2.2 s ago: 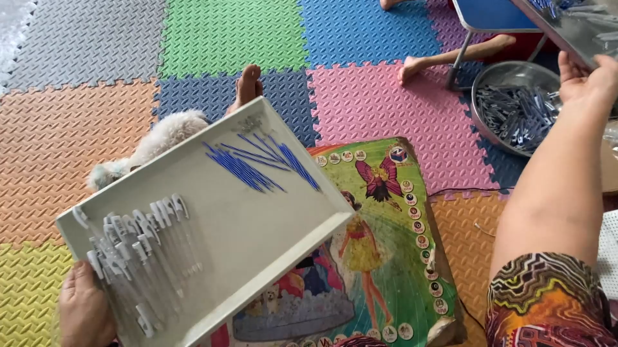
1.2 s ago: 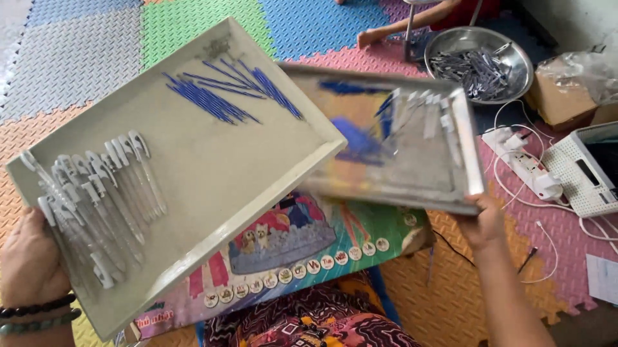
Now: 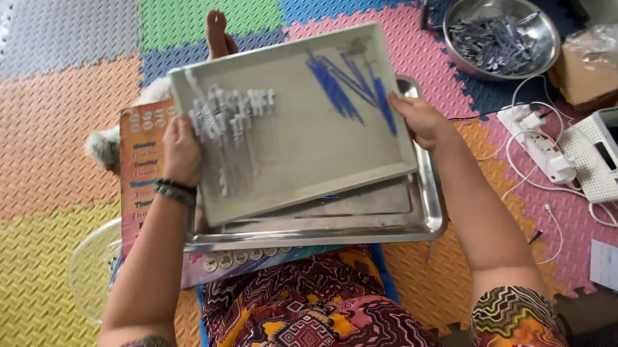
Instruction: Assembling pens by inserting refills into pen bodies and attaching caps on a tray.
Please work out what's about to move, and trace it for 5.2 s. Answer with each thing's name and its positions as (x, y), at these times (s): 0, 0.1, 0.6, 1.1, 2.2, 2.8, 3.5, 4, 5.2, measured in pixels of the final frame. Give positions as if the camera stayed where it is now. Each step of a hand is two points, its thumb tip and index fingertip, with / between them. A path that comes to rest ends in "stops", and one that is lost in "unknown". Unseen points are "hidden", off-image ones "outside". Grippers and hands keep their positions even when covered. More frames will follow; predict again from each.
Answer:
pale green plastic tray: (295, 123) (293, 116) (307, 75) (342, 48) (441, 135) (427, 103) stops
rectangular steel tray: (319, 198) (319, 198) (319, 198) (306, 163) (284, 159) (263, 168) (273, 159) stops
bunch of clear pen barrels: (230, 130) (232, 123) (252, 182) (212, 169) stops
bunch of blue refills: (348, 89) (349, 87) (357, 132) (324, 164) stops
left hand: (181, 117)/(192, 118) (186, 110)/(198, 112) (188, 88)/(200, 77) (201, 109)/(199, 99) (154, 141)/(147, 129) (130, 164)/(123, 150) (184, 187)/(173, 165) (206, 127)/(211, 125) (75, 250)/(66, 241)
right hand: (392, 93)/(385, 100) (392, 88)/(387, 97) (418, 67)/(405, 71) (458, 50)/(444, 60) (478, 174)/(463, 172) (466, 67)/(461, 63) (269, 192)/(256, 192) (300, 141)/(289, 132) (358, 114)/(354, 106)

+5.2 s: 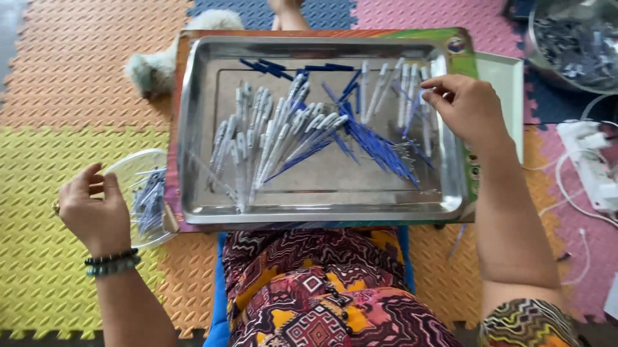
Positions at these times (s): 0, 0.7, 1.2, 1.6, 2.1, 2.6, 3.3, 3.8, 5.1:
clear pen barrel with white clip: (210, 173) (233, 151) (323, 154) (338, 137) (345, 144) (344, 146) (342, 150) (345, 156) (327, 142)
blue ink refill: hidden hidden hidden hidden hidden hidden (358, 118) (389, 79) hidden
left hand: (108, 178)/(101, 168) (216, 152)/(225, 142) (317, 152)/(319, 131) (331, 140)/(333, 116) (336, 147)/(342, 112) (335, 150)/(344, 112) (332, 150)/(340, 107) (338, 154)/(348, 122) (322, 135)/(317, 90)
right hand: (427, 97)/(424, 88) (402, 110)/(401, 107) (402, 153)/(403, 152) (368, 119)/(361, 105) (351, 100)/(353, 95) (353, 112)/(353, 109) (372, 123)/(373, 120) (390, 81)/(422, 37) (366, 98)/(363, 95)

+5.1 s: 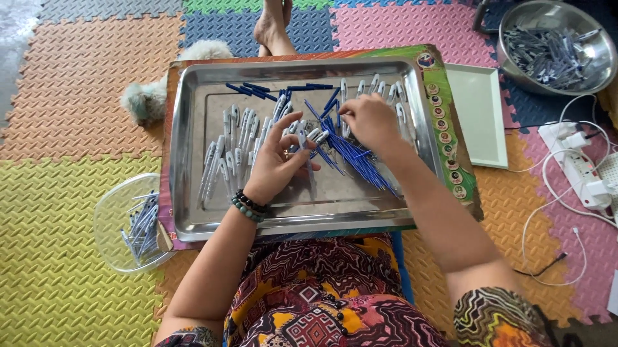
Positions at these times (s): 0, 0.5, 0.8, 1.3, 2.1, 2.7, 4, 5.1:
clear pen barrel with white clip: (306, 159) (306, 148) (309, 152) (316, 172) (306, 166) (291, 143) (318, 158) (320, 165)
blue ink refill: hidden hidden (320, 109) (341, 117) (370, 103) hidden hidden hidden
blue ink refill: hidden hidden hidden hidden hidden hidden (371, 78) (328, 95)
left hand: (305, 154)/(297, 112) (305, 152)/(300, 112) (306, 153)/(298, 109) (318, 164)/(328, 144) (312, 163)/(317, 166) (283, 128)/(287, 117) (320, 162)/(322, 146) (321, 167)/(322, 148)
right hand: (346, 117)/(343, 115) (341, 112)/(345, 112) (320, 113)/(319, 105) (358, 87)/(355, 89) (390, 72)/(388, 73) (318, 176)/(322, 168) (379, 62)/(360, 70) (339, 79)/(322, 92)

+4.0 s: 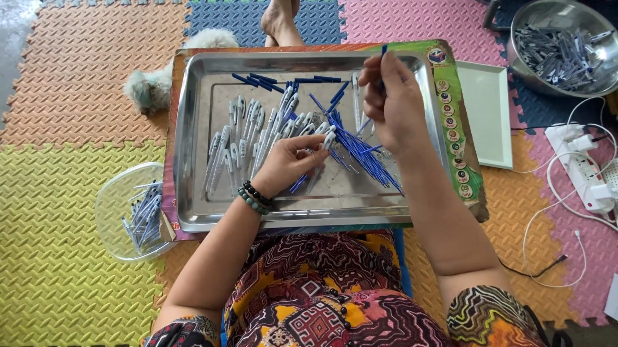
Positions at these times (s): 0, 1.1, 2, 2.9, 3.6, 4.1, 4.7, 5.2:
blue ink refill: (382, 72) (338, 89) (339, 111) (335, 115) (337, 123) (336, 125) hidden hidden
left hand: (326, 157)/(328, 140) (327, 162)/(328, 143) (323, 152)/(324, 130) (323, 150)/(327, 132) (324, 154)/(326, 131) (316, 147)/(322, 130) (314, 154)/(322, 131) (316, 153)/(325, 130)
right hand: (391, 55)/(371, 64) (350, 72)/(331, 85) (341, 103)/(342, 85) (345, 100)/(339, 93) (342, 107)/(347, 102) (343, 115)/(346, 112) (339, 119)/(342, 122) (340, 122)/(346, 131)

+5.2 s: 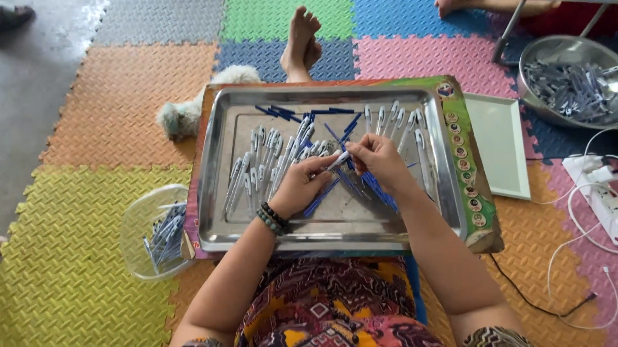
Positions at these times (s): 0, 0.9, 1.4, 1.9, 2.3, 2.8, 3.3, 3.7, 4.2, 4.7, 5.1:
clear pen barrel with white clip: (333, 166) (333, 166) (331, 163) (156, 205) hidden hidden hidden hidden hidden hidden hidden
clear pen barrel with white clip: hidden hidden hidden hidden hidden (325, 148) (333, 164) (333, 166) (326, 162) (331, 179) (332, 180)
blue ink refill: hidden hidden hidden hidden hidden hidden hidden hidden (341, 134) (367, 131) (366, 130)
left hand: (327, 174)/(335, 153) (328, 178)/(335, 158) (328, 171)/(331, 150) (157, 218)/(151, 203) (279, 171)/(283, 159) (321, 159)/(324, 149) (329, 170)/(334, 145) (329, 169)/(334, 146) (326, 163)/(330, 140) (331, 179)/(341, 162) (332, 180)/(342, 162)
right hand: (349, 145)/(356, 154) (343, 144)/(357, 158) (355, 132)/(353, 142) (421, 139)/(423, 139) (397, 143)/(401, 146) (388, 136)/(383, 135) (350, 126)/(352, 121) (344, 137)/(344, 134) (352, 161)/(350, 144) (385, 111)/(393, 92) (385, 108)/(390, 100)

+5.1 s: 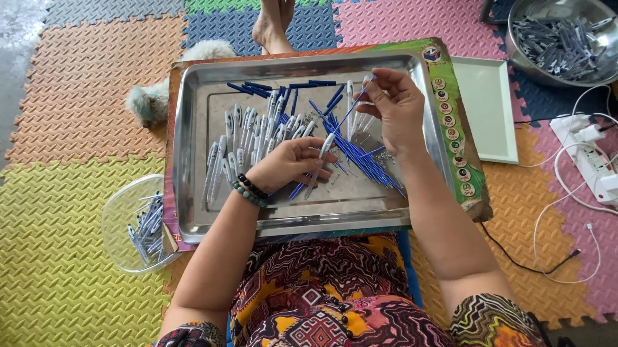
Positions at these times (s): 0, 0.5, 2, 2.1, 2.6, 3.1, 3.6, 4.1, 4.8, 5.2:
clear pen barrel with white clip: (320, 164) (311, 150) (314, 156) stops
left hand: (319, 164)/(329, 144) (309, 149)/(317, 127) (314, 156)/(321, 132) (313, 154)/(321, 131) (314, 157)/(321, 135) stops
right hand: (370, 83)/(376, 74) (330, 128)/(330, 125) (338, 106)/(337, 95) (339, 107)/(334, 97) (339, 125)/(331, 114) (341, 107)/(342, 97) (341, 112)/(337, 106) (334, 119)/(329, 118) (334, 122)/(330, 123) (333, 126)/(333, 128)

